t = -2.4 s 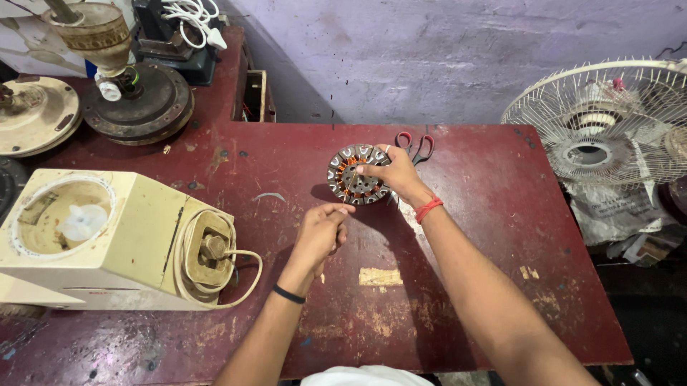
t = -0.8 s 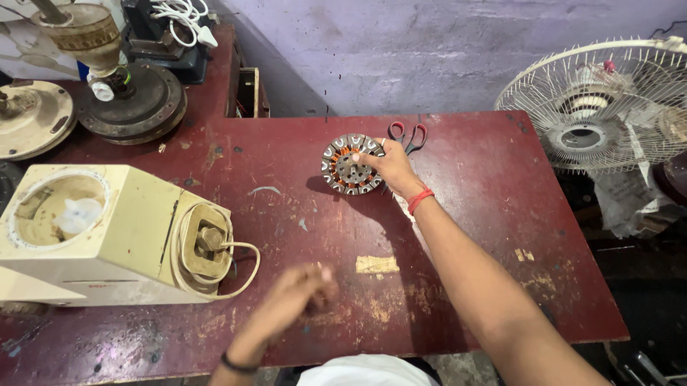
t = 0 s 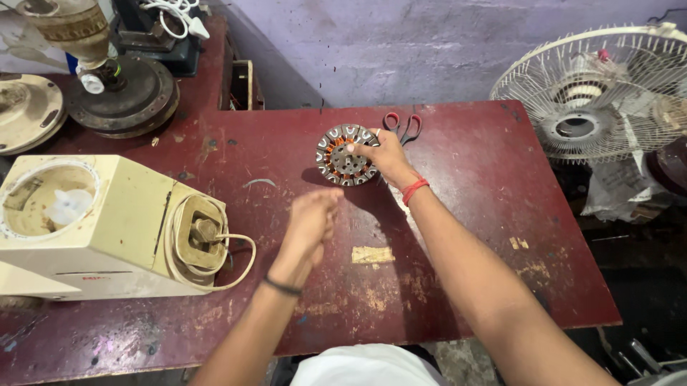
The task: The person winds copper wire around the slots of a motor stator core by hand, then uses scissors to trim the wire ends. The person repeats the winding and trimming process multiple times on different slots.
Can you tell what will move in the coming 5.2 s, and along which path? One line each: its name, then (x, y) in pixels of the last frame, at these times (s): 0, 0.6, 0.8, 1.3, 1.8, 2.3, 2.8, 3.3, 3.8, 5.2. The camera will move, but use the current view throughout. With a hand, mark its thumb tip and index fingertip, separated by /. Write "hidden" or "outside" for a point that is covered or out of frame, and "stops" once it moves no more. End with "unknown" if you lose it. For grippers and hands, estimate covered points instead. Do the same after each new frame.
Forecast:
thin copper wire strand: (343, 184) (324, 237) (328, 222) (338, 189) (339, 143) hidden hidden hidden hidden (342, 160)
left hand: (332, 200)/(341, 196) (280, 347)/(296, 359) (217, 363)/(252, 345) (329, 196)/(340, 207) (332, 138)/(338, 144) (339, 133)/(346, 147) (342, 132)/(347, 147) (341, 129)/(349, 144) (341, 143)/(348, 157) (333, 165)/(343, 164)
right hand: (349, 148)/(351, 142) (351, 148)/(352, 139) (349, 147)/(351, 138) (346, 155)/(342, 140) (350, 145)/(351, 138) (353, 136)/(358, 110) (355, 138)/(354, 116) (355, 140)/(353, 120) (353, 145)/(349, 135) (350, 145)/(348, 138)

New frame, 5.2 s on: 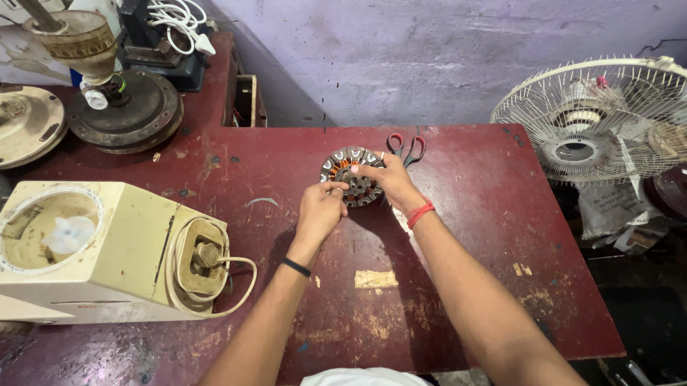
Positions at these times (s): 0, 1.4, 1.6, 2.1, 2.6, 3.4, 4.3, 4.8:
thin copper wire strand: (348, 184) (346, 208) (346, 213) (339, 230) (340, 219) (343, 203) (347, 221) (343, 203)
left hand: (339, 189)/(348, 188) (343, 217)/(351, 216) (341, 226)/(349, 226) (325, 289)/(336, 289) (350, 175)/(359, 177) (297, 327)/(304, 310) (339, 266)/(348, 268) (349, 203)/(310, 145)

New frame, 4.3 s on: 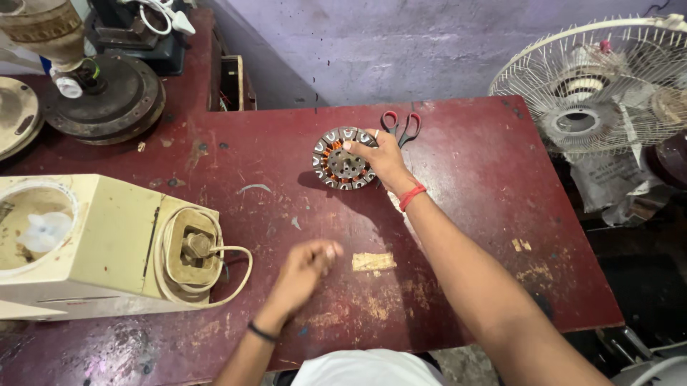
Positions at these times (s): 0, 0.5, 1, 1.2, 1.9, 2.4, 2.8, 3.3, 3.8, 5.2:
thin copper wire strand: (340, 204) (335, 186) (330, 166) hidden hidden hidden (331, 195) (327, 194) (323, 192) (335, 192)
left hand: (334, 249)/(344, 251) (342, 186)/(299, 126) (349, 190)/(316, 134) (343, 190)/(319, 133) (339, 190)/(318, 133) (336, 188)/(316, 133) (349, 189)/(316, 133) (349, 188)/(315, 134) (349, 188)/(315, 133) (335, 212)/(350, 218)
right hand: (346, 146)/(347, 145) (346, 155)/(341, 137) (348, 157)/(338, 151) (338, 163)/(334, 166) (337, 185)/(319, 168) (332, 186)/(325, 179) (306, 331)/(270, 327) (348, 165)/(331, 158) (292, 352)/(275, 343) (342, 164)/(338, 157)

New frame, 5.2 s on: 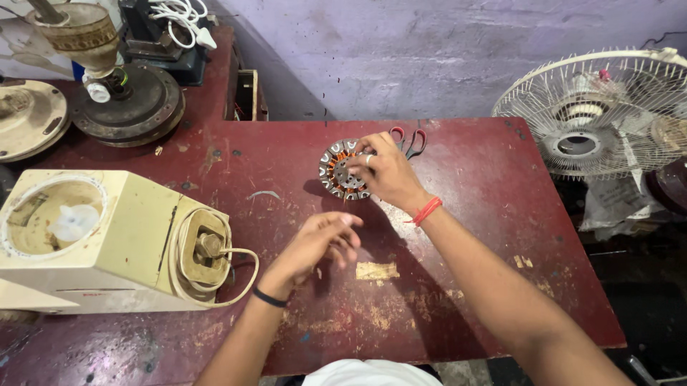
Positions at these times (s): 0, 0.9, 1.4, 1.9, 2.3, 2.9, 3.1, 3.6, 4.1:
left hand: (344, 218)/(357, 226) (346, 142)/(354, 167) (352, 147)/(356, 169) (352, 152)/(359, 168) (350, 165)/(350, 187) (348, 192)/(344, 218) (351, 197)/(343, 225) (348, 210)/(361, 222) (342, 215)/(352, 212)
right hand: (352, 173)/(348, 166) (363, 155)/(368, 125) (363, 155)/(365, 129) (360, 160)/(360, 142) (358, 165)/(357, 155) stops

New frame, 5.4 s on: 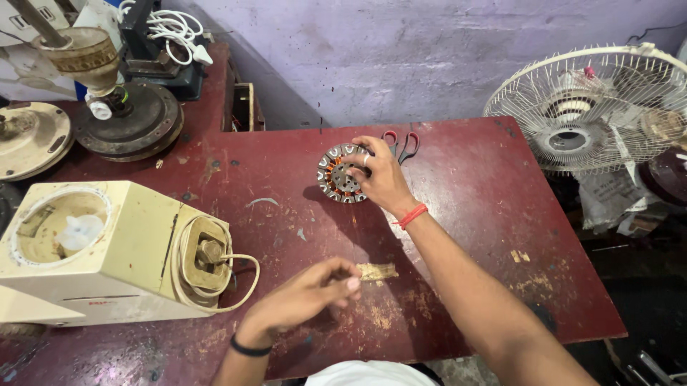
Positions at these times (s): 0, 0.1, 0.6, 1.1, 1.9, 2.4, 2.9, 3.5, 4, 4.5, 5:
thin copper wire strand: (349, 223) (347, 220) (343, 189) (346, 158) hidden hidden hidden (343, 189) (340, 203) (335, 240) (337, 219)
left hand: (355, 283)/(358, 282) (365, 272)/(358, 263) (332, 200)/(341, 199) (337, 147)/(334, 151) (343, 154)/(339, 159) (341, 164)/(340, 168) (340, 180)/(339, 177) (333, 196)/(342, 197) (333, 219)/(342, 217) (324, 313)/(330, 311) (348, 175)/(354, 180)
right hand: (350, 172)/(344, 157) (348, 174)/(344, 162) (351, 172)/(350, 163) (357, 163)/(358, 153) (357, 161)/(355, 142) (351, 163)/(347, 156) (352, 171)/(349, 155) (353, 169)/(355, 153) (353, 170)/(354, 154) stops

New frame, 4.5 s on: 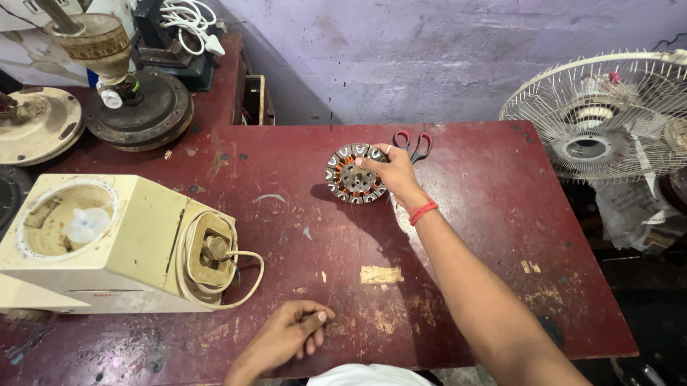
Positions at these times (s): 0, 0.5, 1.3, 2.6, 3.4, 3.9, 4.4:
thin copper wire strand: (339, 241) (343, 220) (349, 189) (343, 227) (342, 173) hidden hidden
left hand: (324, 315)/(331, 313) (356, 176)/(362, 181) (320, 305)/(326, 299) (319, 316)/(327, 320) (329, 176)/(339, 185) (353, 155)/(360, 168) (351, 154)/(358, 170)
right hand: (359, 163)/(361, 155) (359, 163)/(360, 159) (359, 165)/(360, 161) (361, 170)/(368, 143) (364, 164)/(365, 162) (369, 161)/(374, 143) (367, 161)/(369, 142)

